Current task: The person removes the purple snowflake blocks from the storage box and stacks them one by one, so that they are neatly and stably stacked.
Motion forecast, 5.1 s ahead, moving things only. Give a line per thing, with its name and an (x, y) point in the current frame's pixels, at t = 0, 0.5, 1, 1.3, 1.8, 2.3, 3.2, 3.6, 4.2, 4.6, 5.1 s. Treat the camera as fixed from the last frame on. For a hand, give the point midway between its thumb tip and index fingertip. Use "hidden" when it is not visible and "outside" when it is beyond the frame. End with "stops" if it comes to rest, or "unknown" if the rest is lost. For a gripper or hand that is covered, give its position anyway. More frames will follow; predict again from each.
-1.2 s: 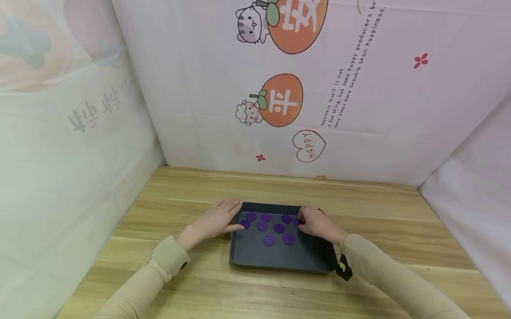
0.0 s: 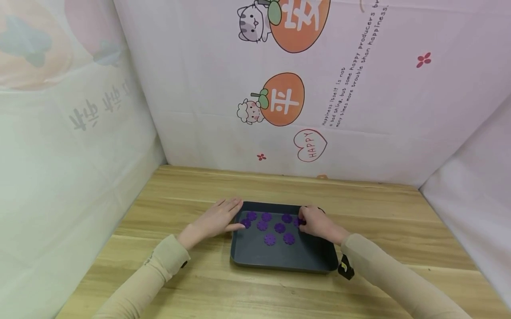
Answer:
purple snowflake block: (299, 222) (299, 223) (298, 223) (300, 222) (306, 220) (316, 216) (336, 220) (344, 223) (354, 229) (355, 232) (356, 234)
right hand: (305, 224) (304, 224) (305, 225) (307, 224) (312, 221) (323, 218) (343, 224) (352, 227) (362, 233) (363, 236) (364, 237)

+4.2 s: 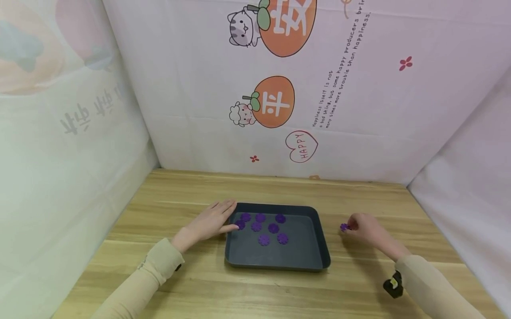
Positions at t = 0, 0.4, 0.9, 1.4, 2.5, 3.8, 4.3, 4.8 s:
right hand: (352, 230) (354, 233) (355, 235) (354, 235) (354, 230) (328, 221) (315, 221) (306, 225)

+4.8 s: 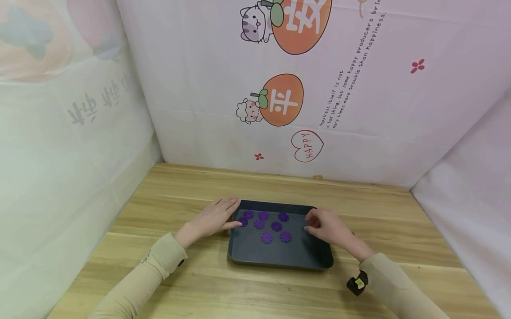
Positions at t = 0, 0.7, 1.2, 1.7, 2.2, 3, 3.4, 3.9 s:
right hand: (311, 225) (302, 234) (296, 236) (294, 237) stops

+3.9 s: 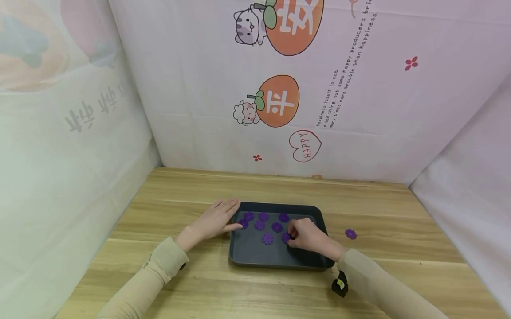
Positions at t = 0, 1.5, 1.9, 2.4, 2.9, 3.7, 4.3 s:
purple snowflake block: (287, 237) (310, 225) (319, 224) (328, 223) (336, 223) (346, 226) (350, 230)
right hand: (294, 240) (318, 228) (327, 227) (336, 226) (344, 227) (354, 229) (359, 233)

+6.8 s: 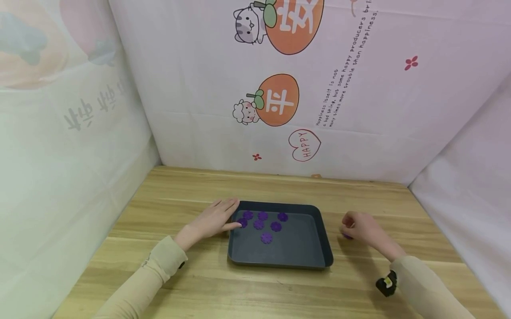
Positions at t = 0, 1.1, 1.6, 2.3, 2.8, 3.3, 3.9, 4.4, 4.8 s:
right hand: (348, 228) (325, 221) (315, 220) (303, 223) (294, 225) (289, 227) (284, 227) stops

